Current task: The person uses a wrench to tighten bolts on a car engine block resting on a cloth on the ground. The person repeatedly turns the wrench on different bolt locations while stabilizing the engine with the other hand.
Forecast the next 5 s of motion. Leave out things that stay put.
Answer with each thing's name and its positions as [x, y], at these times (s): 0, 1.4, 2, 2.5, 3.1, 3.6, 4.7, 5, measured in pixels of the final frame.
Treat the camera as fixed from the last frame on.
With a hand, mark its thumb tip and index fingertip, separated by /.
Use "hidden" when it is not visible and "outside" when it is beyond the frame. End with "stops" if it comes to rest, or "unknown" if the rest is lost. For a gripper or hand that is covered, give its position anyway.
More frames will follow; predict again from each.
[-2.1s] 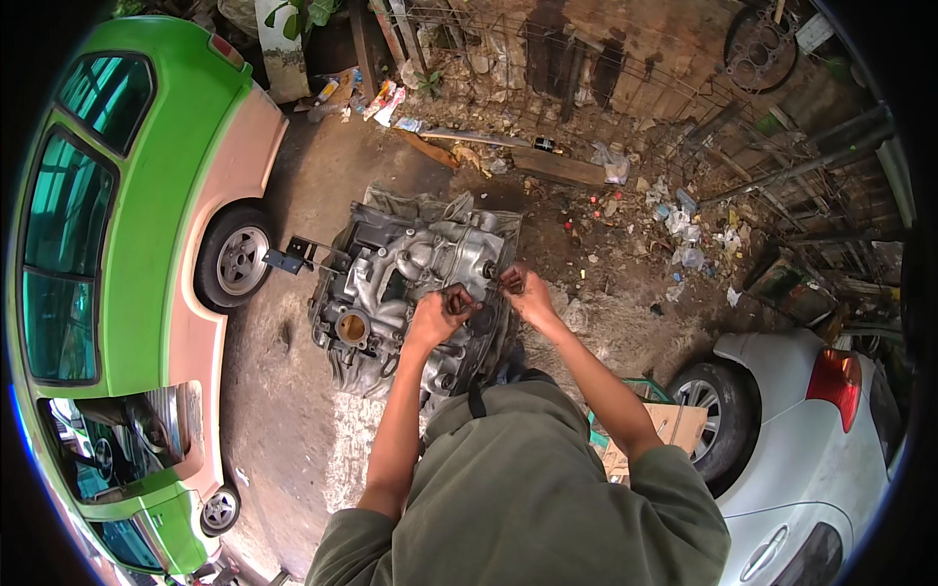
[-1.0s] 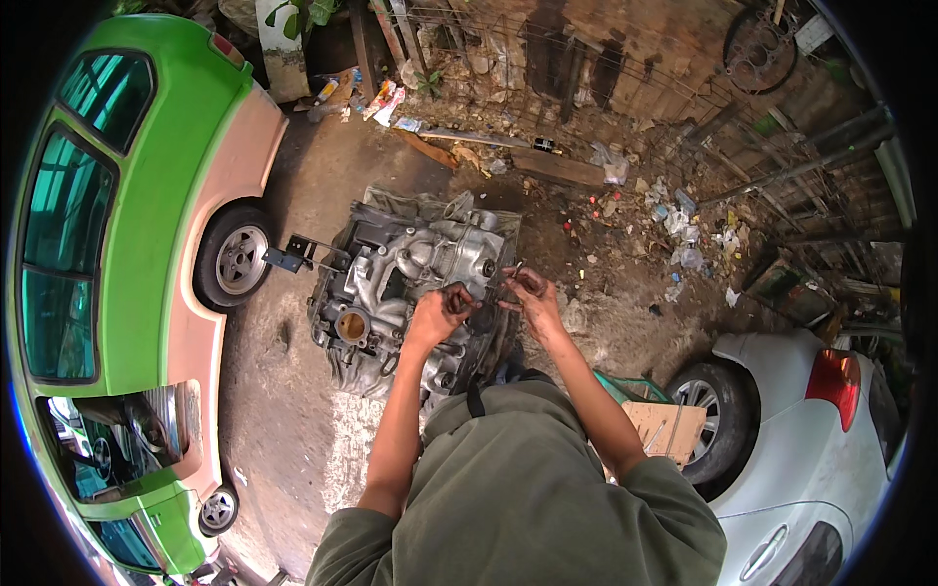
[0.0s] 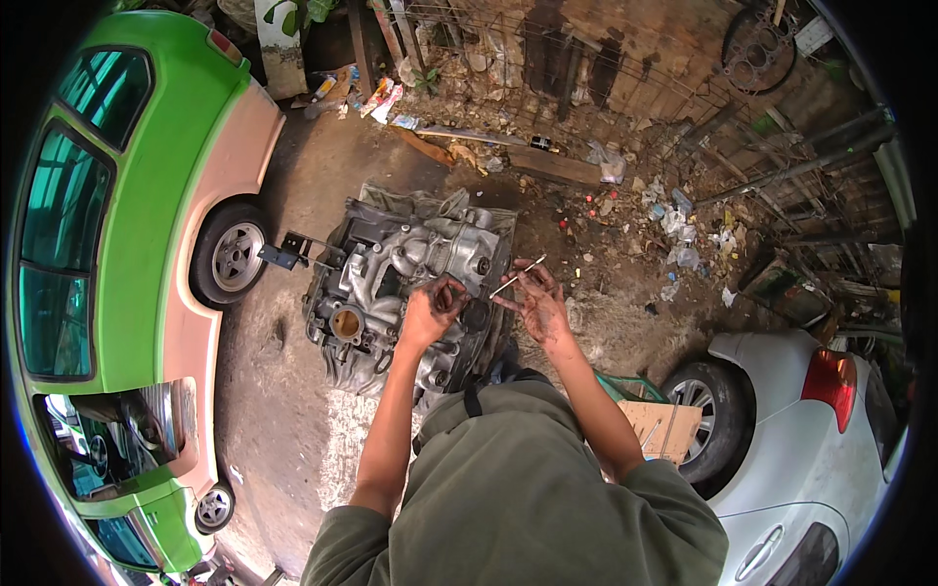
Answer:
small silver wrench: [517, 275] [508, 275] [499, 265] [500, 264] [492, 299] [506, 278] [503, 266] [492, 300]
right hand: [522, 275]/[517, 264] [508, 278]/[508, 265] [502, 274]/[502, 263] [500, 273]/[501, 265] [492, 293]/[495, 282] [500, 289]/[505, 277] [504, 273]/[502, 265] [493, 294]/[494, 281]

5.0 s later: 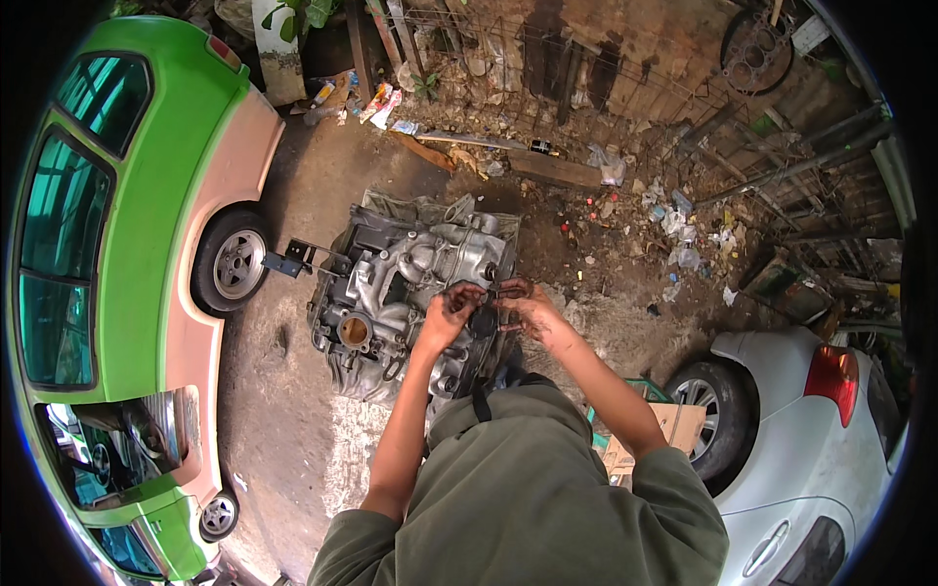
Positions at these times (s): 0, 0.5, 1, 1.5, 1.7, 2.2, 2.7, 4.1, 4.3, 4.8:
small silver wrench: [498, 305] [515, 283] [510, 269] [507, 269] [509, 269] [507, 271] [508, 272] [508, 281] [506, 286] [500, 295]
right hand: [500, 299]/[500, 286] [515, 286]/[517, 278] [511, 277]/[511, 268] [509, 275]/[508, 266] [506, 276]/[508, 267] [503, 278]/[506, 268] [506, 279]/[509, 269] [506, 287]/[508, 279] [502, 287]/[504, 281] [500, 296]/[504, 287]

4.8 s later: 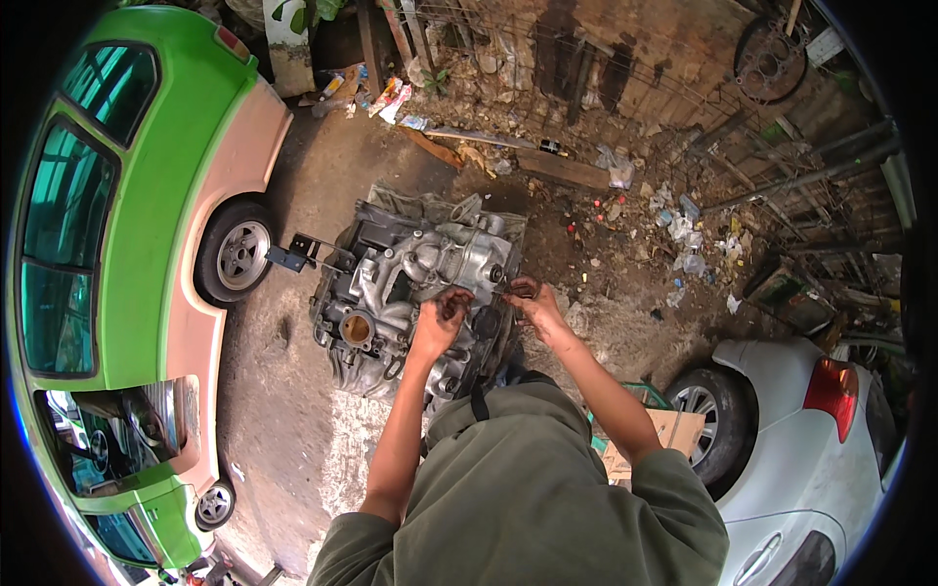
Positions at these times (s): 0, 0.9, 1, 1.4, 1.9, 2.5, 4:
small silver wrench: [504, 296] [513, 278] [514, 277] [513, 280] [518, 297] [513, 279] [514, 281]

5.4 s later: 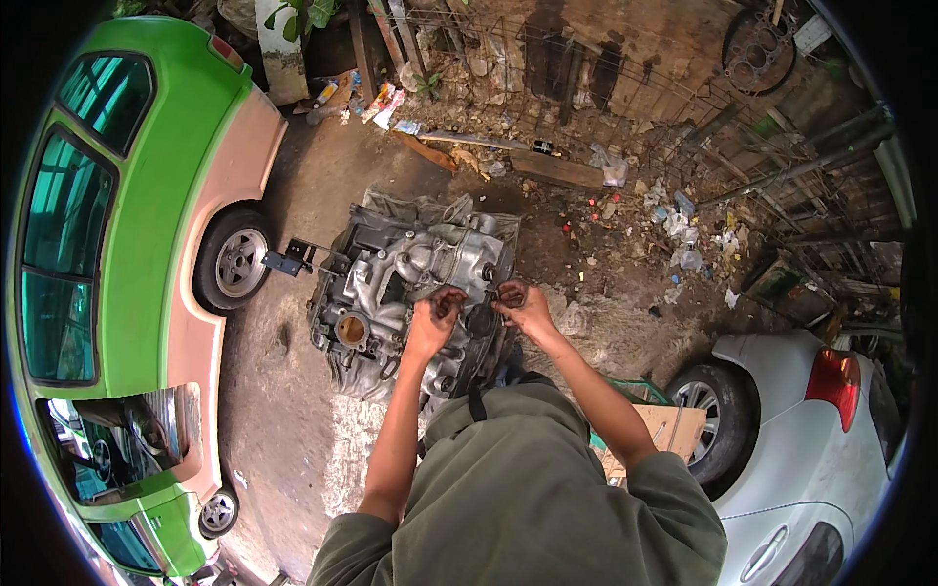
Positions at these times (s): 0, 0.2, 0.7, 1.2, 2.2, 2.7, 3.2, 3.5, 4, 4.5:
small silver wrench: [498, 297] [500, 294] [506, 296] [508, 282] [516, 295] [512, 284] [507, 282] [499, 308] [512, 297] [513, 286]
right hand: [495, 302]/[499, 294] [494, 302]/[502, 294] [504, 299]/[508, 290] [511, 286]/[511, 277] [509, 298]/[509, 290] [509, 288]/[511, 277] [508, 287]/[507, 275] [497, 302]/[498, 291] [508, 299]/[508, 289] [510, 288]/[508, 276]

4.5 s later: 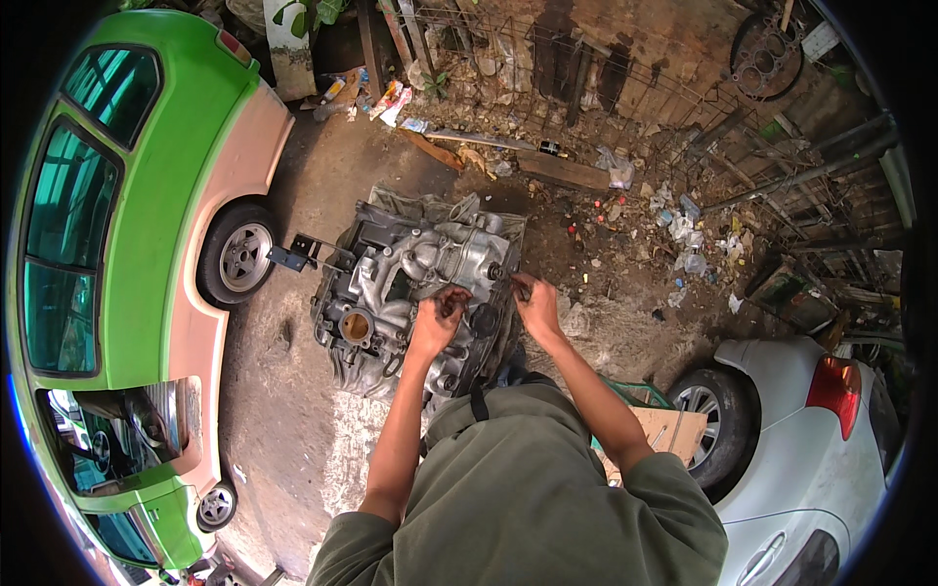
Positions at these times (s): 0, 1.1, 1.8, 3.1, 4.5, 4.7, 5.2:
left hand: [458, 306]/[466, 297] [461, 305]/[468, 294] [494, 313]/[497, 303] [471, 306]/[475, 298] [453, 308]/[458, 295] stops

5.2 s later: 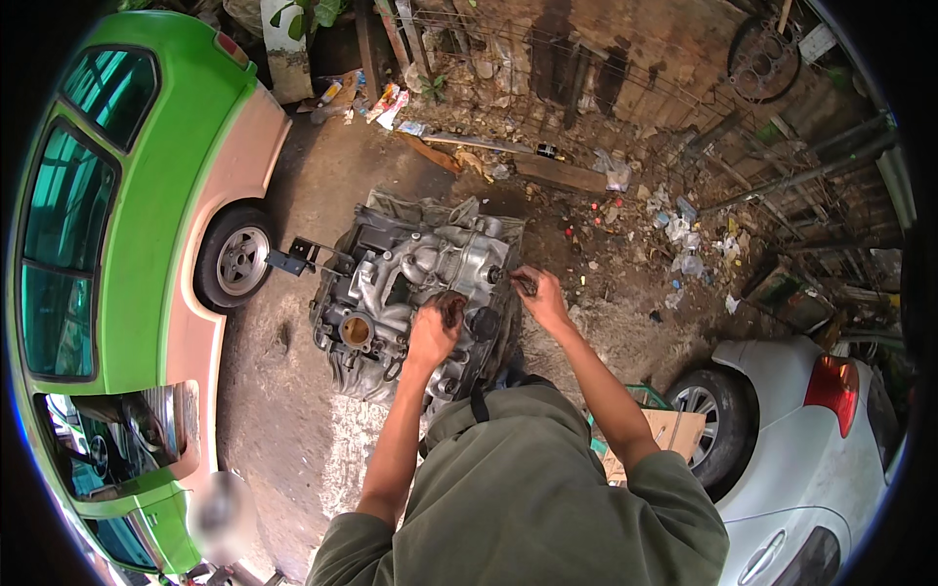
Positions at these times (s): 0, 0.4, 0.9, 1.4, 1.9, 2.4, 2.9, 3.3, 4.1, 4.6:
small silver wrench: [513, 280] [512, 282] [512, 286] [509, 276] [502, 306] [520, 291] [514, 277] [513, 270] [520, 297] [512, 278]
left hand: [459, 311]/[461, 298] [490, 286]/[498, 264] [483, 288]/[495, 268] [482, 287]/[492, 265] [482, 284]/[490, 261] [484, 288]/[492, 266] [485, 288]/[492, 266] [486, 288]/[492, 266] [484, 288]/[491, 266] [485, 289]/[491, 258]
right hand: [515, 284]/[513, 274] [516, 289]/[515, 278] [515, 291]/[515, 281] [511, 284]/[510, 274] [501, 301]/[504, 297] [520, 297]/[520, 285] [518, 285]/[513, 272] [520, 279]/[514, 266] [515, 303]/[518, 292] [512, 284]/[512, 274]

